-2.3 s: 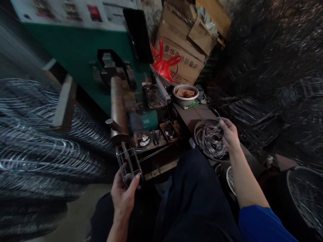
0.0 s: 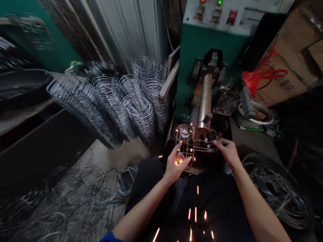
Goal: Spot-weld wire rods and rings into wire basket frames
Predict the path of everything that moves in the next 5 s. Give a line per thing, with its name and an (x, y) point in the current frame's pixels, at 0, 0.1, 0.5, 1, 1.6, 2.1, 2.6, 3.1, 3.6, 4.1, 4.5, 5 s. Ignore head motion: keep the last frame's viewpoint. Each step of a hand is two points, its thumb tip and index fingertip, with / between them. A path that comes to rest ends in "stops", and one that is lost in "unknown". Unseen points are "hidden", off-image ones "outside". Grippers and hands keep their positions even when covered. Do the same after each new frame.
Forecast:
wire basket frame: (194, 145) (193, 147) (195, 185) (185, 189) (190, 154) (192, 146) (193, 146) (195, 144) (196, 148) (194, 144) (194, 142) (194, 140)
left hand: (191, 157)/(182, 143) (191, 158)/(182, 144) (166, 184)/(161, 147) (178, 204)/(171, 181) (182, 159)/(174, 145) (188, 154)/(178, 141) (190, 152)/(180, 140) (192, 155)/(180, 140) (194, 160)/(181, 143) (192, 154)/(180, 138) (192, 151)/(179, 136) (192, 149)/(181, 135)
right hand: (213, 140)/(222, 148) (215, 141)/(223, 149) (215, 170)/(212, 164) (205, 174)/(204, 176) (216, 151)/(220, 154) (212, 142)/(219, 148) (213, 141)/(221, 147) (217, 141)/(222, 146) (215, 147)/(217, 153) (211, 142)/(216, 148) (210, 139)/(215, 145) (212, 138)/(216, 144)

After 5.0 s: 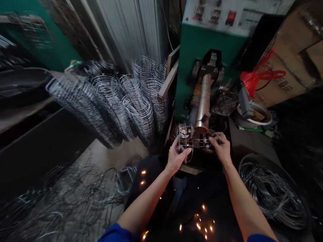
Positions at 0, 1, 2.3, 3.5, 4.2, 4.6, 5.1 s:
wire basket frame: (192, 140) (190, 210) (192, 187) (193, 201) (196, 173) (187, 167) (182, 164)
left hand: (191, 148)/(180, 135) (184, 172)/(187, 165) (183, 143)/(184, 146) (179, 157)/(179, 151) (189, 186)/(180, 172) (186, 184)/(174, 168) (179, 181)/(169, 164)
right hand: (211, 138)/(215, 144) (206, 176)/(201, 167) (202, 146)/(200, 145) (214, 163)/(210, 166) outside outside (206, 165)/(199, 162)

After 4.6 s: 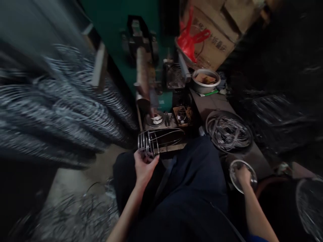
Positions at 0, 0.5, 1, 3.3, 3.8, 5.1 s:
wire basket frame: (156, 143) (148, 142) (140, 136) (162, 170) (161, 170) (141, 134)
left hand: (159, 155)/(145, 149) (151, 157)/(137, 148) (146, 152)/(130, 144) (155, 191)/(161, 182) (160, 179)/(149, 167) (147, 146)/(125, 135)
right hand: (235, 161)/(235, 165) (166, 133)/(160, 133) (158, 128)/(153, 127) (236, 176)/(238, 180) (220, 152)/(219, 149) (161, 129)/(153, 129)

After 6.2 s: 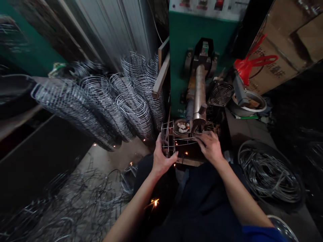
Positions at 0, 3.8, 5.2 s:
wire basket frame: hidden (182, 161) (187, 151)
left hand: (177, 152)/(161, 133) (183, 177)/(175, 159) (182, 161)/(174, 146)
right hand: (197, 139)/(193, 136) (312, 167)/(312, 168) (211, 150)/(219, 158)

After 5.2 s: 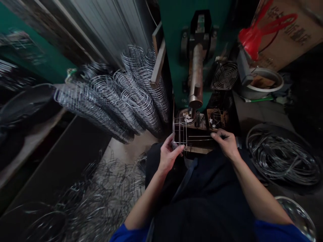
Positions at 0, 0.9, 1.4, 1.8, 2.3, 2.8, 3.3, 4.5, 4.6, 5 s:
wire basket frame: (188, 136) (192, 124) (192, 121) (192, 119) (193, 118) (192, 118) (191, 120) (191, 130) stops
left hand: (183, 146)/(176, 133) (188, 133)/(180, 122) (189, 129)/(180, 120) (189, 127)/(181, 119) (189, 127)/(181, 118) (189, 126)/(181, 117) (192, 128)/(184, 119) unknown
right hand: (212, 134)/(221, 141) (211, 121)/(220, 127) (211, 117)/(221, 123) (212, 116)/(221, 122) (212, 116)/(221, 122) (212, 115)/(221, 121) (263, 143)/(265, 142) (250, 117)/(244, 124) (235, 122)/(234, 129) (216, 124)/(226, 132)

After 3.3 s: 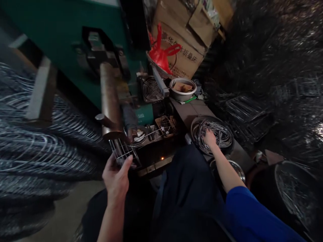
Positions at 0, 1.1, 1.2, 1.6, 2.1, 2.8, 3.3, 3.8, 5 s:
wire basket frame: (129, 147) (132, 159) (133, 161) (134, 161) (134, 160) (133, 153) (133, 151) (147, 180) (137, 155)
right hand: (201, 133)/(202, 132) (178, 124)/(179, 129) (169, 133)/(174, 137) (156, 140)/(169, 143) (152, 138)/(165, 139) (150, 135)/(164, 135) (151, 132)/(165, 133) (170, 149)/(171, 147) (156, 133)/(166, 135)

